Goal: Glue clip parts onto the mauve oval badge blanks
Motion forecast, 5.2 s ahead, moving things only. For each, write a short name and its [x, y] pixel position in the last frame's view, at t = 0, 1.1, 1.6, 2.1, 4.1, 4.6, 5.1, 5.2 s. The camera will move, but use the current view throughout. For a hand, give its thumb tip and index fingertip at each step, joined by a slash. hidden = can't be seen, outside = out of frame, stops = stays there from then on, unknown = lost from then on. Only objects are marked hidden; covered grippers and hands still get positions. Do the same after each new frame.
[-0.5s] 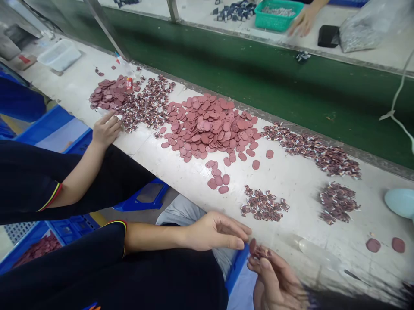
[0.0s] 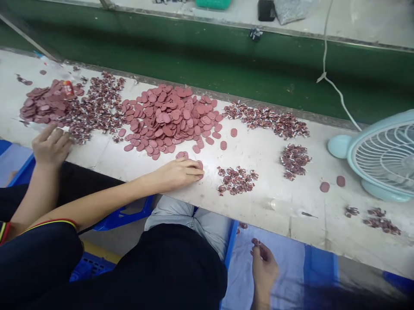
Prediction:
mauve oval badge blank: hidden [199, 185] [198, 206] [193, 202] [217, 214] [216, 210] [199, 192] [198, 191]
left hand: [195, 179]/[200, 179] [196, 188]/[205, 189] [195, 211]/[206, 210] [190, 208]/[199, 201] [214, 217]/[229, 208] [213, 212]/[227, 204] [197, 193]/[207, 188] [196, 192]/[206, 187]

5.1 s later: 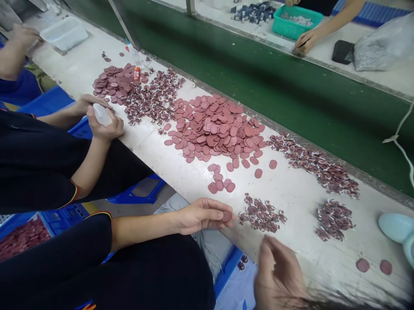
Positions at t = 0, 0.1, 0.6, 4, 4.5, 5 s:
mauve oval badge blank: [226, 215] [225, 215] [220, 210] [267, 293] [253, 267] [254, 267]
mauve oval badge blank: hidden hidden hidden [229, 190] [229, 203] [224, 198]
left hand: [225, 217]/[232, 212] [225, 215]/[231, 211] [218, 210]/[225, 205] [235, 196]/[242, 195] [232, 210]/[238, 205] [222, 198]/[227, 193]

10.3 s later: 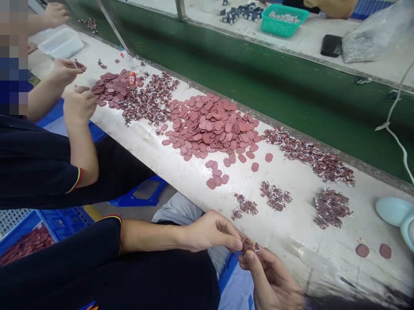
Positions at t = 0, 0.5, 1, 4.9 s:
mauve oval badge blank: [248, 247] [258, 268] [263, 279] hidden
mauve oval badge blank: hidden hidden [212, 182] [220, 203]
left hand: [244, 251]/[242, 246] [231, 225]/[233, 218] [212, 187]/[207, 185] [219, 203]/[225, 198]

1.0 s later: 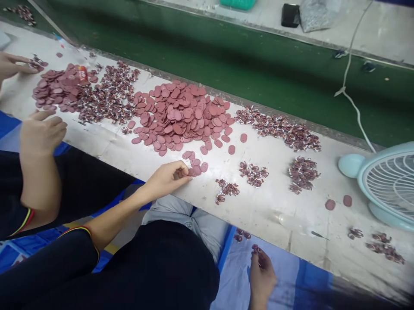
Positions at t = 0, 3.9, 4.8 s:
mauve oval badge blank: [192, 172] [199, 191] [221, 219]
small mauve and metal clip: [221, 198] [220, 198] [230, 220]
left hand: [191, 177]/[186, 177] [196, 191]/[204, 185] [212, 221]/[219, 209]
right hand: [255, 249]/[256, 249] [224, 207]/[226, 205] [228, 227]/[233, 219]

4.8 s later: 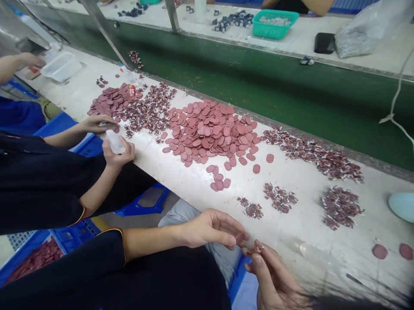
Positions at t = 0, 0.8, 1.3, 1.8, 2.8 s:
mauve oval badge blank: [246, 245] [247, 245] [262, 257] hidden [262, 273]
mauve oval badge blank: hidden hidden hidden [220, 186] [219, 205]
left hand: [237, 245]/[244, 233] [245, 251]/[241, 247] [239, 236]/[240, 229] [221, 189]/[219, 187] [226, 210]/[232, 205]

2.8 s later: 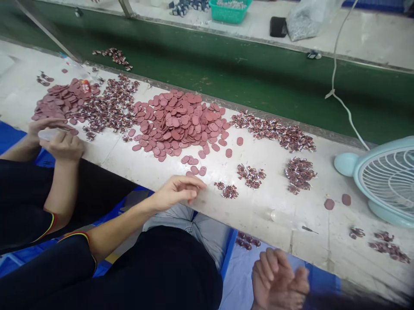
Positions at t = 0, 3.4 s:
mauve oval badge blank: [193, 191] [202, 202]
left hand: [199, 194]/[206, 189] [200, 203]/[206, 198]
right hand: [260, 251]/[261, 252] [240, 208]/[243, 199]

